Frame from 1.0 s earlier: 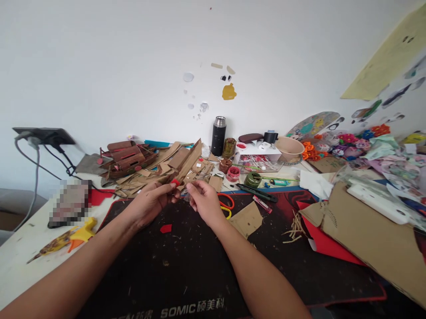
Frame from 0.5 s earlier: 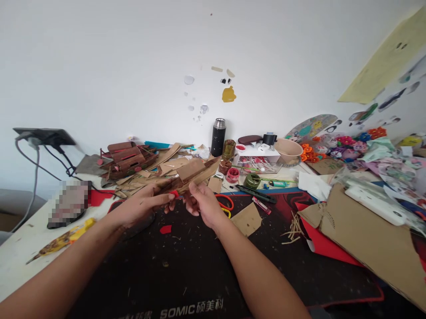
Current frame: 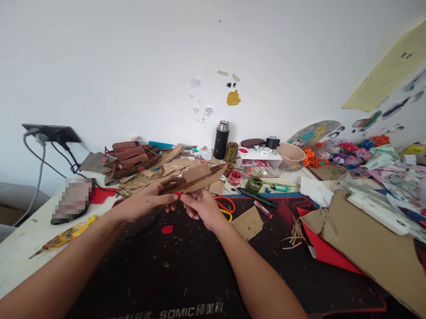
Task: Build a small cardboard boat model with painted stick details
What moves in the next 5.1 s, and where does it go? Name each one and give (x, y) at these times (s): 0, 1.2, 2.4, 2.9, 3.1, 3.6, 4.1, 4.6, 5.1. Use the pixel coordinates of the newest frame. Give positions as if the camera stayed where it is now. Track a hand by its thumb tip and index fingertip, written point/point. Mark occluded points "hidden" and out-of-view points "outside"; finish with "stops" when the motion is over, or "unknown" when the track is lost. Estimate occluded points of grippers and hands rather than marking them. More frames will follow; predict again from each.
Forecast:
brown cardboard boat model: (194, 179) (205, 176) (204, 178) (203, 178) (203, 178) (202, 178) (198, 174) (192, 175) (198, 179)
small red paper piece: (178, 193) (184, 187) (181, 187) (182, 187) (182, 187) (182, 184) (177, 180) (177, 180) (186, 186)
left hand: (180, 197)/(189, 182) (188, 186)/(190, 192) (188, 188)/(189, 198) (187, 188)/(190, 193) (187, 188)/(190, 193) (184, 185)/(188, 192) (178, 180)/(182, 184) (180, 180)/(180, 182) (187, 188)/(187, 181)
right hand: (180, 195)/(183, 200) (187, 187)/(188, 198) (186, 188)/(191, 202) (185, 187)/(189, 199) (186, 187)/(189, 200) (185, 188)/(190, 201) (187, 187)/(191, 191) (191, 189)/(190, 189) (191, 188)/(191, 186)

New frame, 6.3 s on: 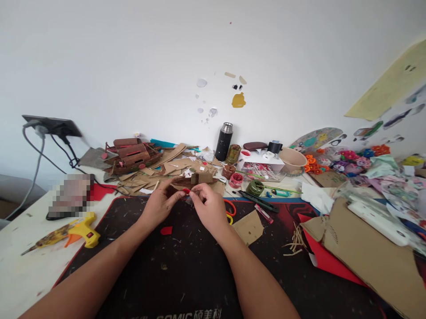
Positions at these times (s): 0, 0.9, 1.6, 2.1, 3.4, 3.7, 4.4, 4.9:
left hand: (186, 190)/(184, 179) (189, 193)/(187, 182) (187, 186)/(186, 191) (189, 189)/(190, 191) (186, 186)/(188, 187) stops
right hand: (192, 192)/(190, 194) (193, 194)/(191, 194) (192, 191)/(192, 192) (192, 190)/(192, 191) (189, 194)/(185, 188) stops

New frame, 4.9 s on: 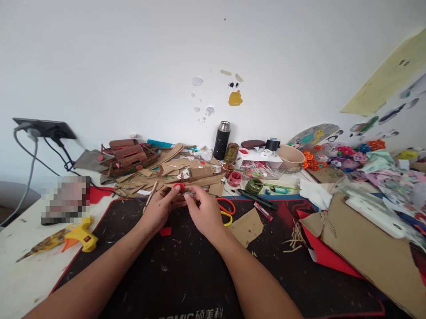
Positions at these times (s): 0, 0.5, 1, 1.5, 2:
small red paper piece: (180, 187) (183, 189) (185, 192) (183, 192) (200, 179)
left hand: (183, 185)/(183, 187) (186, 189)/(185, 191) (188, 191)/(190, 192) (182, 185)/(184, 191) (175, 181)/(182, 182)
right hand: (186, 195)/(183, 189) (187, 194)/(187, 188) (191, 194)/(190, 191) (189, 195)/(188, 194) (202, 180)/(205, 185)

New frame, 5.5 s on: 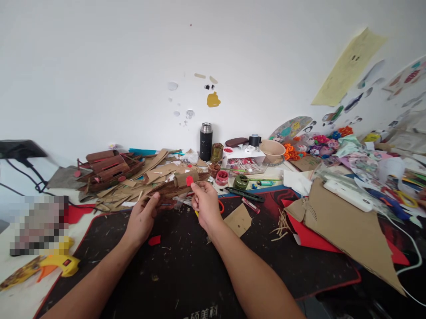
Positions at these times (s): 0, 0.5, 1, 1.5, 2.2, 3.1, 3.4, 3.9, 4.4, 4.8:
brown cardboard boat model: (178, 184) (179, 185) (178, 185) (161, 180) (159, 188) (158, 192) stops
small red paper piece: (190, 181) (190, 181) (189, 182) (189, 180) (183, 184) (178, 188) (177, 191) (172, 194) (164, 203) (160, 215)
left hand: (160, 191)/(166, 190) (159, 192)/(165, 192) (160, 192)/(164, 194) (145, 182)/(150, 182) (143, 193)/(143, 186) (151, 226)/(152, 222) (158, 238)/(157, 236) (160, 230)/(159, 231) (160, 206)/(160, 206) (159, 216)/(156, 220)
right hand: (191, 182)/(197, 187) (191, 182)/(197, 186) (190, 182)/(196, 186) (190, 182)/(197, 186) (185, 185)/(192, 189) (180, 190)/(187, 192) (179, 191)/(186, 192) (174, 195)/(181, 196) (167, 205)/(174, 204) (164, 214)/(168, 214)

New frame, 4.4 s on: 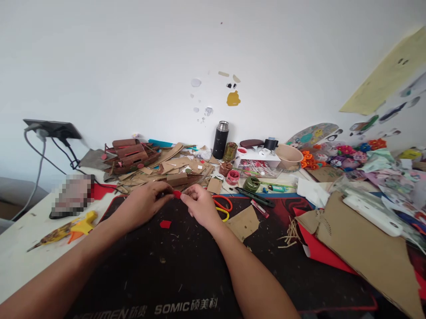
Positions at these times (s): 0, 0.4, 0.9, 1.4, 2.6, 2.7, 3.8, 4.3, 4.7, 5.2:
small red paper piece: (177, 193) (172, 204) (165, 194) (159, 184) (165, 187) (167, 187) (179, 160) (180, 158) (187, 162) (190, 165)
red and yellow handled scissors: (222, 206) (222, 206) (205, 209) (207, 207) (222, 224) (221, 226) (192, 189) (197, 191) (200, 193) (202, 194)
left hand: (173, 195)/(173, 196) (171, 204)/(168, 208) (165, 194)/(159, 201) (158, 184)/(154, 195) (165, 187)/(161, 195) (166, 188)/(162, 196) (181, 159)/(176, 162) (182, 157)/(177, 164) (190, 163)/(183, 168) (192, 166)/(186, 170)
right hand: (179, 195)/(185, 196) (175, 204)/(178, 204) (198, 199)/(201, 195) (216, 209)/(214, 202) (222, 215)/(226, 225) (220, 218)/(226, 227) (193, 184)/(190, 187) (198, 192)/(187, 186) (189, 191)/(188, 195) (187, 191)/(189, 195)

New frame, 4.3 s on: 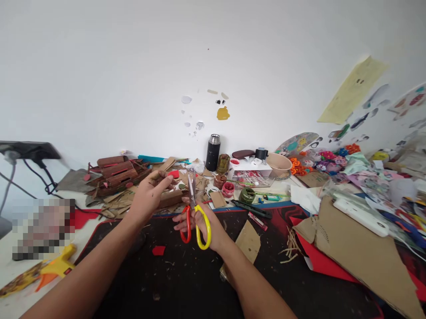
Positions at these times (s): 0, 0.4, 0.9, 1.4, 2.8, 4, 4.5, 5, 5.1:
small red paper piece: (174, 175) (181, 179) (184, 182) (183, 182) (185, 185) (188, 188) (191, 192) (186, 199) (184, 198)
red and yellow handled scissors: (194, 213) (195, 214) (196, 215) (195, 216) (196, 217) (198, 215) (205, 211) (199, 202) (197, 200)
left hand: (175, 175)/(170, 181) (184, 181)/(177, 185) (187, 183)/(180, 187) (186, 183)/(180, 187) (189, 186)/(182, 191) (192, 189)/(185, 194) (195, 194)/(189, 200) (188, 204)/(185, 205) (187, 201)/(184, 204)
right hand: (195, 212)/(182, 205) (184, 210)/(183, 214) (182, 211)/(184, 214) (180, 213)/(181, 214) (180, 213)/(181, 213) (182, 211)/(187, 217) (194, 201)/(197, 208) (188, 193)/(192, 201) (186, 192)/(190, 199)

